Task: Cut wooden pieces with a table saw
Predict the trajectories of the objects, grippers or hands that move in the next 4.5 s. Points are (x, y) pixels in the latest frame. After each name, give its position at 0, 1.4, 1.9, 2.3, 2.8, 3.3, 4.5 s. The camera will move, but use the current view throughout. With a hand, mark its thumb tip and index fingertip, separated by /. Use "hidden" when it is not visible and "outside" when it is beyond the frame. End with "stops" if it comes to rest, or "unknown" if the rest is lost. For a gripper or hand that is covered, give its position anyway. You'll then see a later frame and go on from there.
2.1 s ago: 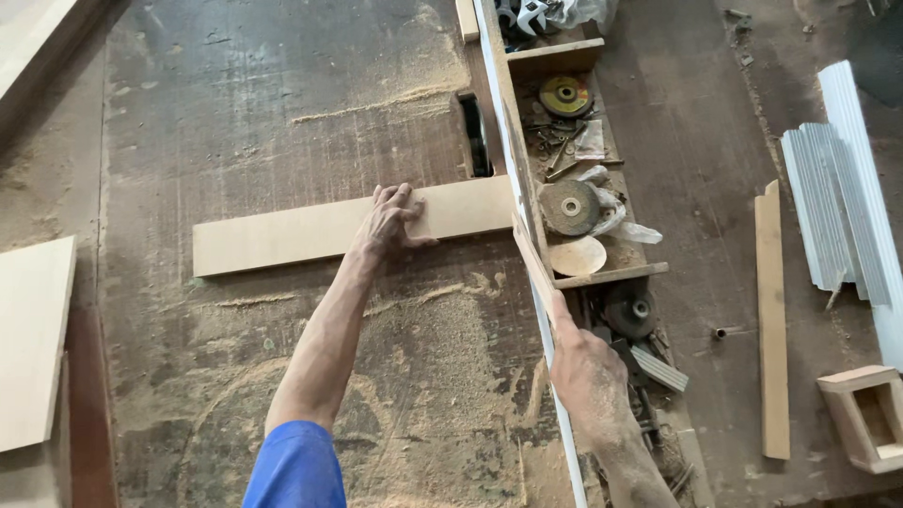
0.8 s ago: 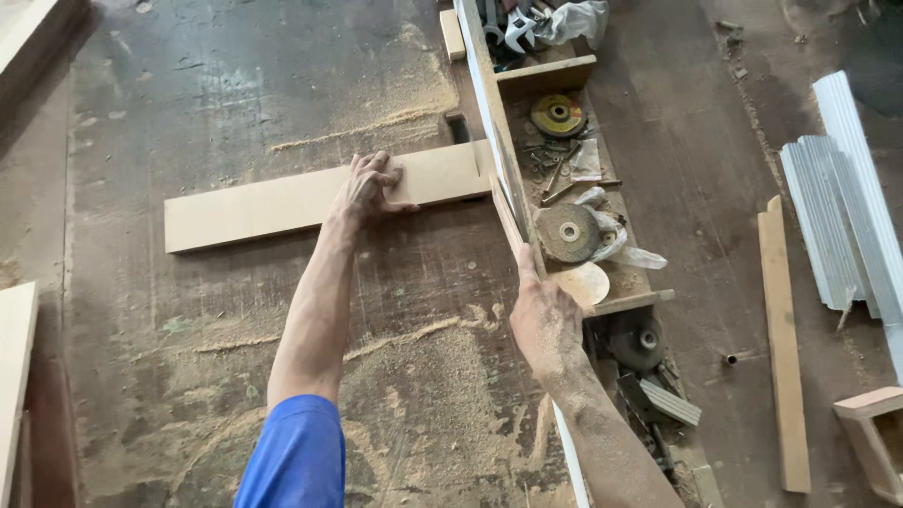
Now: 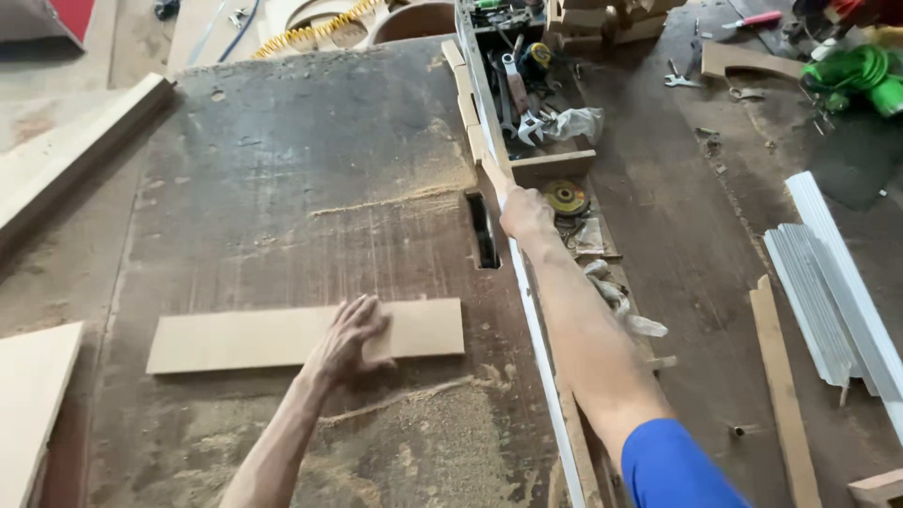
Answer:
long pale wooden board: (306, 336) (373, 304) (370, 284) (369, 266) (358, 238) (313, 369) (384, 318)
notched wooden push stick: (501, 186) (550, 367) (536, 334) (530, 309) (518, 258) (494, 147) (563, 399)
small wooden block: hidden hidden hidden hidden (492, 203) (476, 126) (476, 126)
left hand: (384, 367)/(388, 321) (442, 323)/(432, 281) (434, 305)/(429, 267) (433, 283)/(427, 246) (426, 254)/(425, 219) (373, 402)/(379, 339) (399, 350)/(397, 312)
right hand: (513, 214)/(509, 202) (584, 444)/(570, 384) (558, 406)/(550, 357) (550, 376)/(543, 329) (535, 308)/(530, 272) (509, 181)/(509, 174) (595, 491)/(597, 427)

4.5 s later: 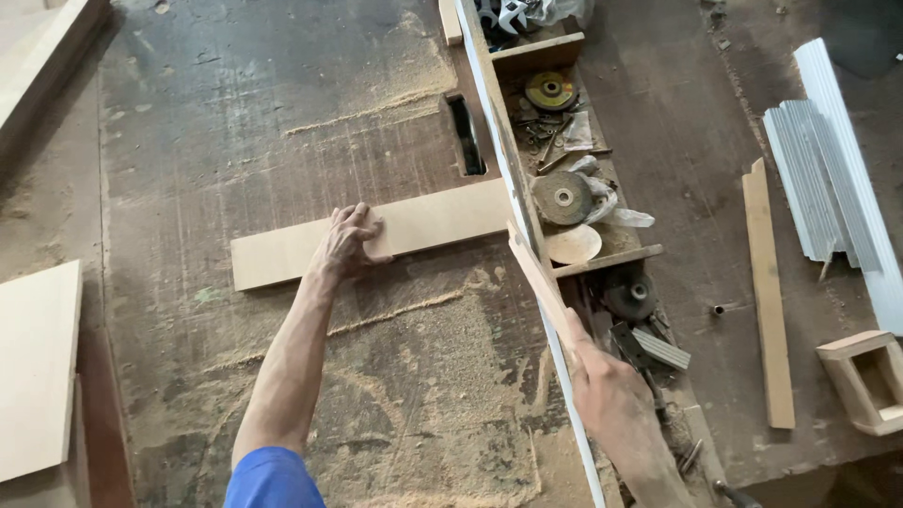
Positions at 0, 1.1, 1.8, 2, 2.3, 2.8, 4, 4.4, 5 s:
long pale wooden board: (371, 234) (365, 197) (356, 162) (347, 158) (325, 211) (366, 237) (378, 215) (376, 197) (368, 166)
notched wooden push stick: (545, 289) (522, 230) (505, 186) (499, 156) (476, 80) (603, 115) (524, 254) (519, 234) (505, 194)
small wooden block: (450, 31) (450, 31) (450, 31) (450, 31) outside hidden hidden hidden hidden
small wooden block: (450, 21) (450, 21) (450, 21) (450, 21) outside outside hidden hidden hidden
small wooden block: hidden hidden hidden (469, 94) (450, 35) stops
left hand: (390, 264)/(384, 228) (392, 222)/(384, 192) (384, 180)/(377, 147) (382, 176)/(373, 140) (357, 236)/(350, 191) (370, 264)/(366, 225) (386, 246)/(383, 208) (382, 229)/(380, 194) (372, 193)/(375, 160)
right hand: (575, 366)/(577, 312) (543, 292)/(534, 250) (525, 241)/(518, 202) (518, 204)/(512, 168) (494, 115)/(488, 92) (609, 209)/(624, 168) (549, 327)/(544, 275) (542, 300)/(537, 252) (525, 252)/(521, 213)

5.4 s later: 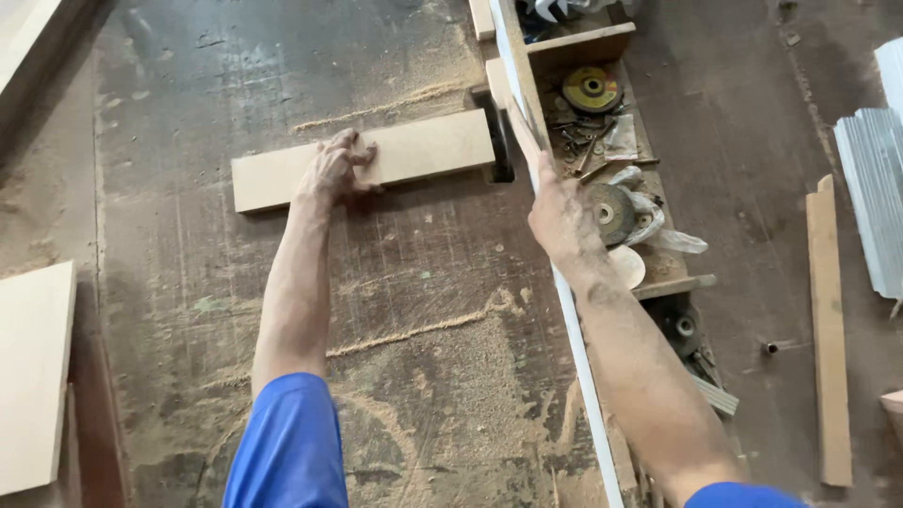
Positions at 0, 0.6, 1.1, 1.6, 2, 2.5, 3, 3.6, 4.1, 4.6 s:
long pale wooden board: (363, 161) (376, 288) (409, 259) (410, 257) (403, 232) (396, 189) (385, 148) (364, 290) (414, 252) (414, 247)
notched wooden push stick: (528, 147) (583, 71) (580, 335) (580, 334) (572, 300) (555, 247) (542, 186) (530, 27) (614, 312) (584, 334)
small wooden block: (498, 82) (489, 18) stops
small wooden block: hidden hidden hidden hidden hidden hidden (513, 115) (488, 16) stops
left hand: (371, 192)/(377, 160) (397, 315)/(384, 270) (425, 295)/(419, 248) (433, 285)/(430, 251) (427, 260)/(426, 226) (420, 216)/(417, 184) (410, 172)/(412, 144) (401, 309)/(391, 275) (454, 286)/(447, 239) (449, 274)/(450, 246)
right hand: (551, 200)/(546, 159) (600, 145)/(618, 92) (612, 424)/(617, 355) (608, 416)/(604, 352) (593, 382)/(587, 322) (574, 317)/(567, 266) (558, 253)/(555, 205) (554, 101)/(559, 50) (644, 394)/(650, 334) (615, 421)/(606, 357)

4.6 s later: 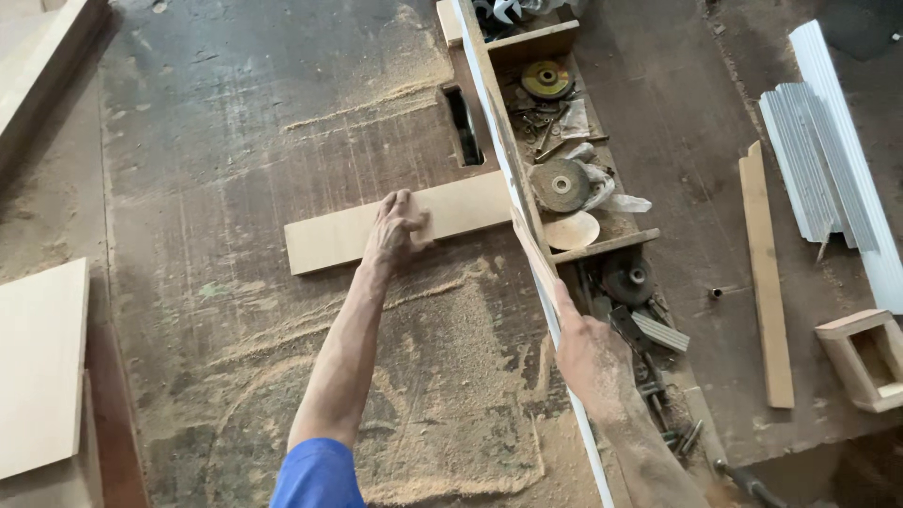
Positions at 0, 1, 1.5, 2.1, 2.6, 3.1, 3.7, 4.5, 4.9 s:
long pale wooden board: (398, 223) (384, 166) (360, 158) (372, 247) (406, 216) (404, 214) (391, 158) (367, 204) (418, 228)
notched wooden push stick: (540, 268) (513, 196) (492, 124) (574, 40) (549, 257) (537, 252) (510, 183) outside (559, 222)
small wooden block: hidden hidden (465, 74) (443, 7) stops
left hand: (430, 245)/(429, 220) (416, 185)/(415, 162) (395, 178)/(395, 152) (391, 277)/(378, 231) (413, 244)/(407, 210) (414, 242)/(408, 209) (399, 183)/(393, 155) (382, 227)/(370, 192) (400, 264)/(390, 226)
right hand: (570, 336)/(560, 286) (532, 252)/(526, 213) (509, 168)/(505, 134) (580, 135)/(590, 84) (582, 331)/(574, 276) (563, 326)/(550, 265) (532, 243)/(520, 201) (509, 52)/outside (592, 302)/(594, 254)

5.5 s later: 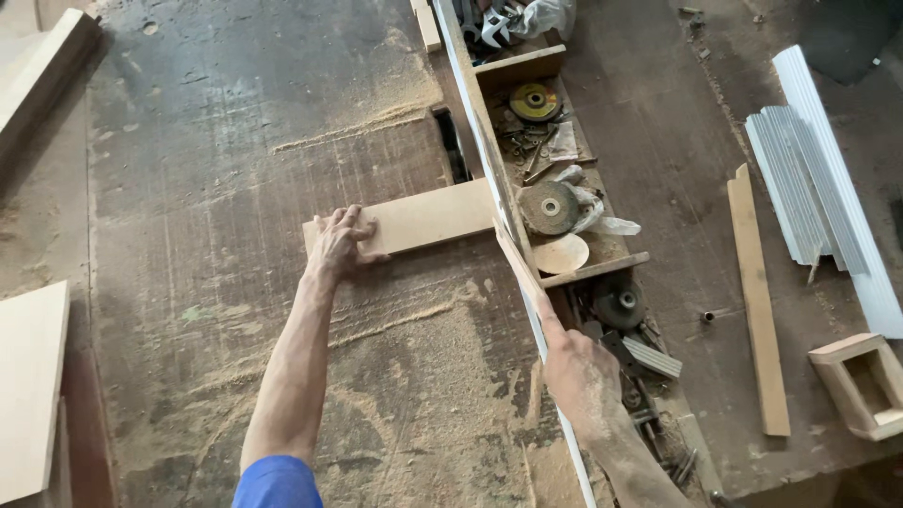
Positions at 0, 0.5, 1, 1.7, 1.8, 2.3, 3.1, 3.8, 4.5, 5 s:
long pale wooden board: (399, 224) (395, 204) (389, 176) (355, 216) (354, 264) (416, 251) (407, 220) (397, 181) (384, 228) (425, 238)
notched wooden push stick: (529, 281) (512, 248) (499, 212) (463, 81) (456, 55) (548, 258) (516, 270) (500, 224) (461, 31) (546, 240)
small wooden block: (419, 4) (419, 4) (419, 4) outside outside outside outside outside outside hidden
small wooden block: (429, 28) (429, 28) (429, 28) (420, 3) outside stops
small wooden block: hidden hidden hidden (433, 36) (423, 13) stops
left hand: (387, 260)/(377, 226) (379, 240)/(373, 208) (371, 212)/(368, 185) (337, 251)/(334, 229) (342, 299)/(339, 268) (407, 283)/(398, 245) (405, 252)/(392, 216) (394, 210)/(384, 183) (371, 261)/(375, 225) (400, 274)/(382, 229)
right hand: (553, 359)/(546, 293) (532, 317)/(521, 266) (518, 278)/(507, 233) (480, 121)/(471, 102) (476, 106)/(468, 89) (575, 338)/(577, 291) (550, 338)/(530, 286) (519, 285)/(509, 240) (476, 100)/(470, 66) (575, 319)/(582, 274)

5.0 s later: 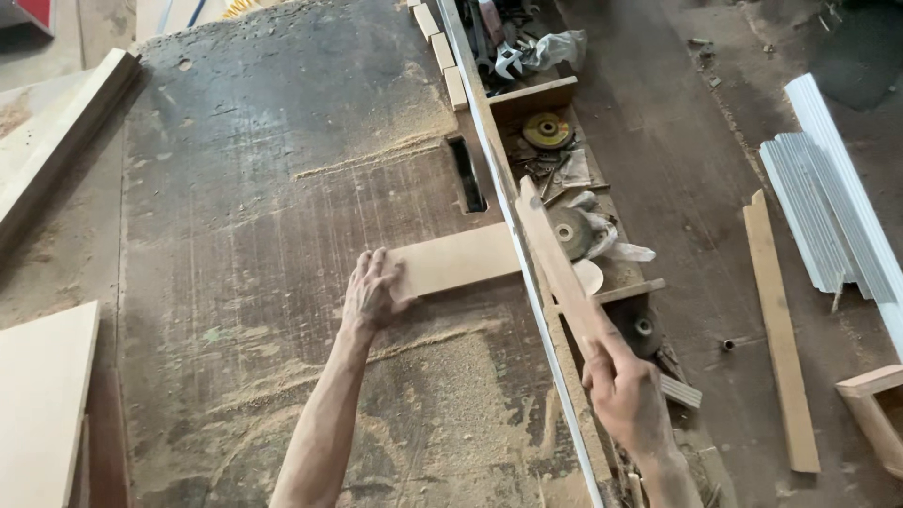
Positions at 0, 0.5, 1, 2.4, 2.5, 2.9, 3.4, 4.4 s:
long pale wooden board: (440, 265) (431, 241) (428, 225) (416, 282) (425, 288) (444, 253) (435, 239) (415, 182)
notched wooden push stick: (560, 271) (540, 303) (523, 271) (473, 75) (480, 62) (545, 287) (529, 294) (495, 212)
left hand: (415, 301)/(399, 257) (410, 277)/(397, 239) (407, 261)/(394, 224) (377, 323)/(376, 286) (389, 327)/(384, 291) (414, 290)/(407, 256) (411, 273)/(404, 243) (394, 216)/(391, 189)
right hand: (591, 350)/(597, 304) (567, 384)/(557, 318) (553, 345)/(538, 290) (485, 130)/(482, 119) (503, 132)/(502, 100) (578, 365)/(583, 310) (558, 365)/(546, 305) (513, 262)/(501, 222)

